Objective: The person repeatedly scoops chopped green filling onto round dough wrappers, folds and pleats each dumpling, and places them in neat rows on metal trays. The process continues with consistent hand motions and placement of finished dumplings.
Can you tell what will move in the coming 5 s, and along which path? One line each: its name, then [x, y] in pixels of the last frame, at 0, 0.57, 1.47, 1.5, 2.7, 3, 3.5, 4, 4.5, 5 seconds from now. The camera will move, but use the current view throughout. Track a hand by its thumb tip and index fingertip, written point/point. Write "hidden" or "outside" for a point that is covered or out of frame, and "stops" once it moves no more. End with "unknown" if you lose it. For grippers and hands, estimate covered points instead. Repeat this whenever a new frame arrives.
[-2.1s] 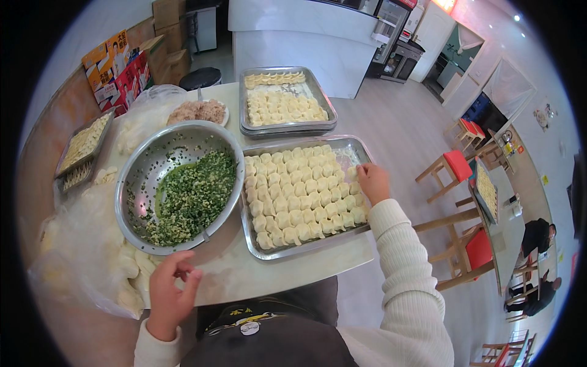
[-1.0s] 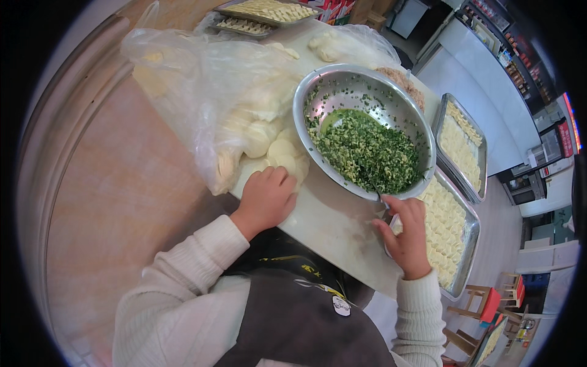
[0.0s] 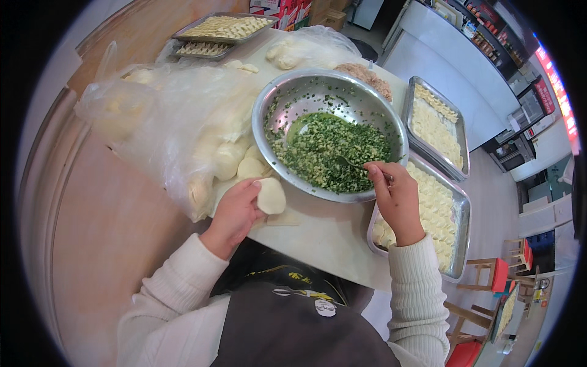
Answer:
metal spoon: [360, 168] [362, 190] [350, 185] [349, 187] [354, 177] [373, 179] [375, 187] [350, 187] [350, 187] hidden
round dumpling wrapper: [271, 196] [252, 183] [273, 153] [273, 153] [328, 162] [326, 160] [314, 149] [333, 167] [330, 160] [330, 160]
left hand: [260, 183]/[272, 181] [243, 170]/[258, 167] [262, 135]/[282, 134] [261, 136]/[281, 134] [311, 143]/[328, 142] [314, 141]/[329, 139] [299, 129]/[317, 129] [321, 145]/[341, 146] [316, 139]/[333, 137] [318, 139]/[337, 138]
right hand: [371, 171]/[369, 169] [373, 188]/[367, 189] [373, 193]/[365, 191] [370, 195]/[363, 193] [368, 219]/[369, 209] [399, 201]/[390, 194] [380, 211]/[384, 207] [360, 181]/[363, 173] [365, 180]/[357, 168] [357, 180]/[347, 160]

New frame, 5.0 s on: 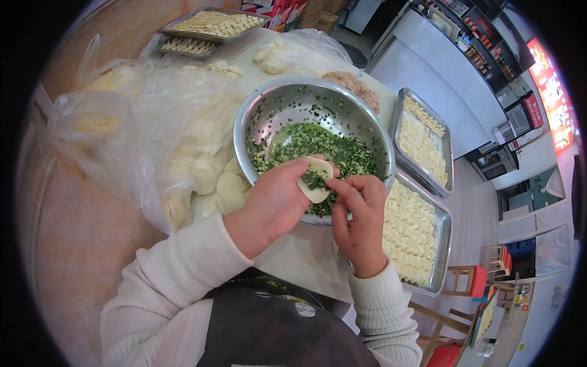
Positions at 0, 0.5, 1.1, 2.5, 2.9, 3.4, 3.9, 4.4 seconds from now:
round dumpling wrapper: [316, 181] [318, 184] [328, 206] [341, 268] [336, 280] [330, 277] [340, 236] [339, 232]
left hand: [303, 158]/[323, 156] [304, 160]/[324, 161] [321, 183]/[344, 185] [347, 250]/[364, 247] [342, 258]/[367, 251] [332, 264]/[361, 237] [333, 246]/[323, 217] [325, 230]/[317, 245]
right hand: [342, 203]/[333, 184] [347, 208]/[338, 190] [333, 228]/[335, 223] [359, 265]/[356, 223] [349, 262]/[316, 222] [342, 254]/[312, 226] [371, 219]/[349, 213] [349, 243]/[337, 225]

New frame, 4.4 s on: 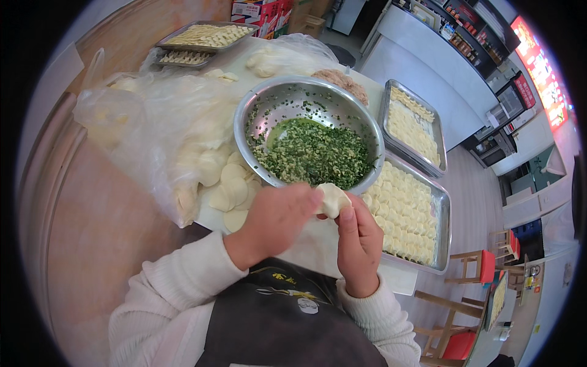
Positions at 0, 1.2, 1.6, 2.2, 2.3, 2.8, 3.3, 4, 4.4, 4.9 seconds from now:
round dumpling wrapper: [332, 200] [348, 232] [397, 227] [427, 210] [426, 211] [427, 211] [428, 212] [426, 211] [424, 211] hidden
round dumpling wrapper: [235, 219] [235, 219] [251, 219] [274, 218] [276, 218] [262, 220] [270, 225] [268, 221] [274, 214] [282, 211]
left hand: [319, 198]/[314, 215] [344, 248]/[356, 208] [303, 246]/[309, 220] [261, 226]/[264, 218] [262, 224]/[265, 216] [249, 198]/[256, 201] [262, 206]/[268, 216] [255, 205]/[261, 207] [257, 208]/[267, 203] [266, 195]/[284, 197]
right hand: [342, 208]/[330, 195] [353, 232]/[357, 218] [407, 222]/[400, 224] [432, 209]/[431, 210] [430, 210]/[430, 210] [426, 219]/[428, 224] [429, 220]/[430, 222] [432, 211]/[430, 215] [429, 211]/[429, 212] [386, 210]/[388, 195]

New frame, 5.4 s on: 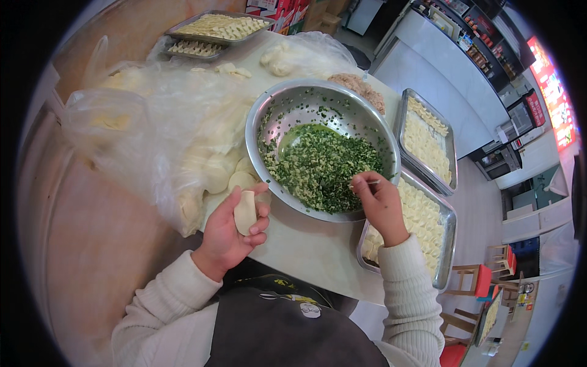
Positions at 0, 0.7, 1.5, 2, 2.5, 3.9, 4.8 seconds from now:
metal spoon: [365, 183] [364, 209] [346, 213] [377, 199] [369, 200] [362, 204] [372, 204]
round dumpling wrapper: [245, 212] [255, 185] [318, 176] [313, 170] [312, 163] [312, 161] [301, 152]
left hand: [242, 201]/[265, 193] [246, 163]/[266, 166] [305, 158]/[320, 156] [301, 151]/[319, 153] [300, 142]/[318, 144] [303, 140]/[321, 143] [290, 135]/[307, 135]
right hand: [353, 180]/[351, 180] [383, 206]/[366, 206] [352, 236]/[351, 225] [391, 222]/[386, 215] [369, 223]/[373, 216] [365, 225]/[367, 216] [378, 220]/[379, 215]

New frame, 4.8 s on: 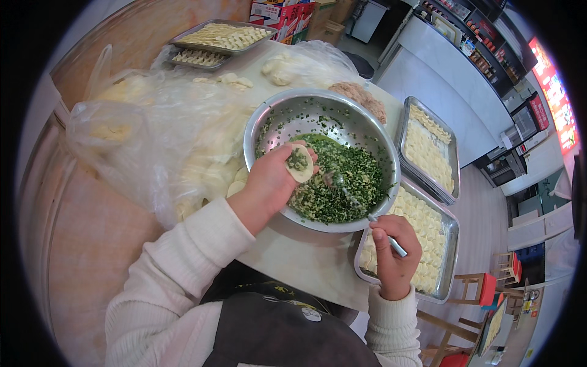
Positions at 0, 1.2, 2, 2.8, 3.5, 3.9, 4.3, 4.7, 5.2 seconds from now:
metal spoon: [367, 215] hidden hidden hidden hidden hidden hidden hidden [346, 225]
round dumpling wrapper: [299, 162] [329, 202] [347, 259] [354, 274] [344, 277] [355, 242] [352, 244] [354, 249] [361, 270]
left hand: [288, 145]/[305, 145] [322, 178]/[344, 182] [358, 261]/[370, 241] [356, 256]/[370, 259] [343, 256]/[367, 260] [355, 274]/[356, 225] [339, 237]/[335, 236] [348, 256]/[332, 270] [359, 278]/[355, 273]
right hand: [373, 230]/[374, 225] [339, 224]/[343, 218] [364, 258]/[380, 240] [355, 285]/[358, 236] [357, 252]/[322, 233] [387, 239]/[356, 227] [379, 235]/[358, 228] [356, 259]/[351, 249] [363, 279]/[360, 267]

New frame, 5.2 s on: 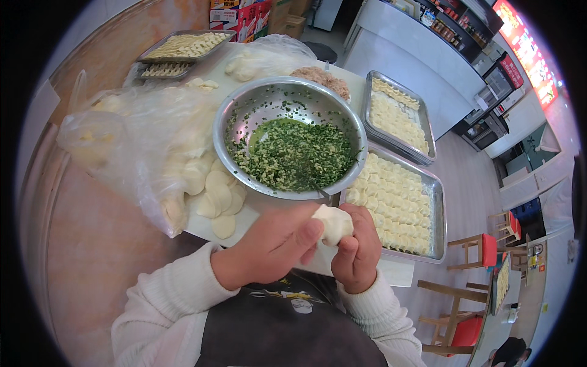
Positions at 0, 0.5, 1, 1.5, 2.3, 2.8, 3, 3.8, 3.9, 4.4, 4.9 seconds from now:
metal spoon: [322, 192] [322, 192] [322, 192] [322, 192] [322, 192] [312, 194] [310, 192] [314, 164] [314, 175] [330, 185] [326, 191]
round dumpling wrapper: [332, 225] [337, 232] [426, 197] [418, 192] hidden hidden hidden hidden hidden hidden hidden
round dumpling wrapper: hidden hidden hidden hidden [208, 205] [209, 207] [211, 212] [217, 190] [211, 191] [233, 167] [228, 158]
left hand: [328, 229]/[328, 229] [344, 249]/[349, 209] [321, 221]/[323, 198] [242, 184]/[240, 179] [236, 235]/[226, 232] [233, 230]/[227, 227] [206, 208]/[208, 209] [202, 176]/[216, 172] [199, 173]/[214, 168] [216, 148]/[237, 144] [213, 140]/[231, 137]
right hand: [335, 233]/[333, 224] [346, 230]/[349, 220] [432, 195]/[428, 200] [423, 189]/[422, 193] [321, 210]/[316, 194] [311, 197]/[309, 191] [311, 195]/[309, 189] [318, 168]/[315, 164] [322, 180]/[318, 176] [354, 179]/[340, 182] [349, 186]/[335, 190]

